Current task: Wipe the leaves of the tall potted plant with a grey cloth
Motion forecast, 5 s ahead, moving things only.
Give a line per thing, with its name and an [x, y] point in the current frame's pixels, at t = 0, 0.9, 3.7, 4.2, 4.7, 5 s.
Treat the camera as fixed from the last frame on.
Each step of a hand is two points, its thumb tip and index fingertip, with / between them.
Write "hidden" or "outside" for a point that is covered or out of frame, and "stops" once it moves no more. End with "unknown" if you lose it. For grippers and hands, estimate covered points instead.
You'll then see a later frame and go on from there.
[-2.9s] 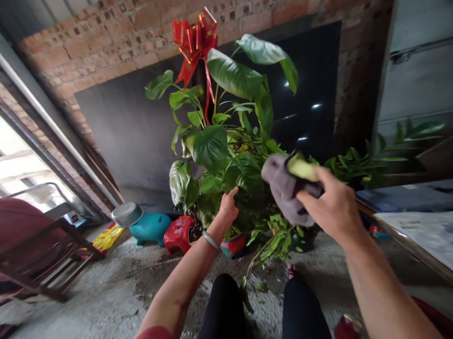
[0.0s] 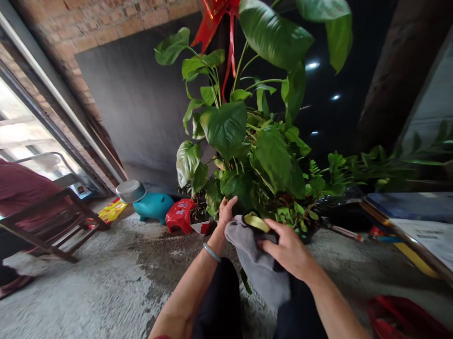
grey and yellow cloth: [256, 256] [245, 221] [213, 123] [270, 121] [328, 118] [291, 245]
left hand: [237, 192]/[235, 196] [240, 205]/[240, 207] [227, 171]/[225, 161] [278, 177]/[271, 166] [267, 174]/[265, 178] [237, 203]/[238, 198]
right hand: [261, 231]/[254, 220] [252, 225]/[252, 212] [237, 134]/[229, 118] unknown

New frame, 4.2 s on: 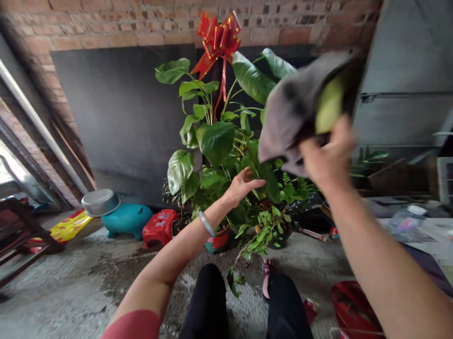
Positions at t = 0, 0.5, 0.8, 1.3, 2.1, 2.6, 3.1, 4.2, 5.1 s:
grey and yellow cloth: [256, 140] [292, 142] [272, 239] [244, 166] [214, 227] [242, 251] [202, 198] [258, 232] [278, 196]
left hand: [261, 182]/[255, 174] [252, 182]/[250, 184] [227, 207]/[227, 203] [178, 177]/[175, 177] [195, 196]/[194, 193] [188, 206]/[187, 207] unknown

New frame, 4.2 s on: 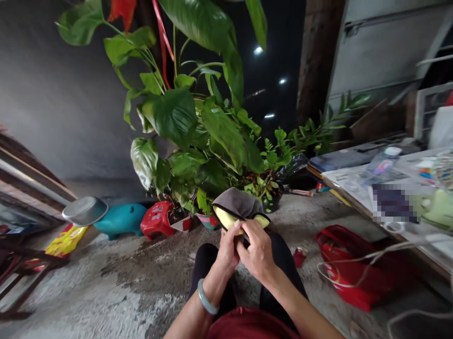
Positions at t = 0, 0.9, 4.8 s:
grey and yellow cloth: [239, 209] [260, 167] [257, 204]
left hand: [240, 221]/[237, 223] [252, 167]/[256, 162] [251, 211]/[248, 194]
right hand: [243, 236]/[236, 228] [268, 245]/[266, 243] unknown

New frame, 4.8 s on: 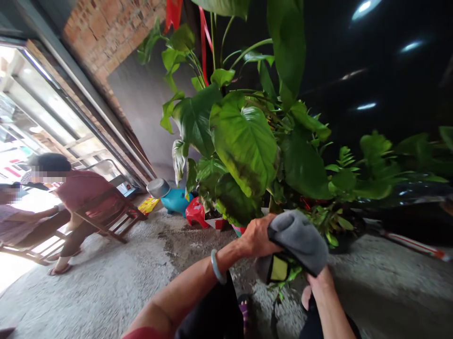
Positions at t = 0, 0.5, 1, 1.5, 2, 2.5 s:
grey and yellow cloth: [294, 245] [297, 228] [253, 281] [213, 174] [185, 281] [124, 107]
left hand: [281, 251]/[283, 224] [285, 236]/[284, 212] [242, 287]/[254, 251] [205, 188]/[202, 161] [175, 270]/[199, 243] [75, 110]/[127, 95]

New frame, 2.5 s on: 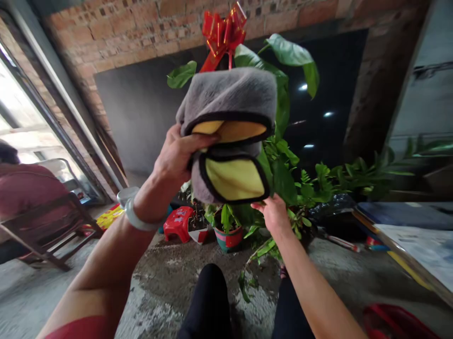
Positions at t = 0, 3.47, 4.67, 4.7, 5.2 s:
grey and yellow cloth: [228, 132] [261, 240] [245, 225] [248, 230] [273, 248]
left hand: [216, 131]/[219, 124] [255, 235]/[257, 213] [226, 197]/[226, 187] [226, 198]/[226, 188] [230, 214]/[233, 202]
right hand: [258, 189]/[260, 191] [287, 232]/[280, 232] [246, 225]/[253, 218] [248, 231]/[254, 223] [267, 251]/[276, 245]

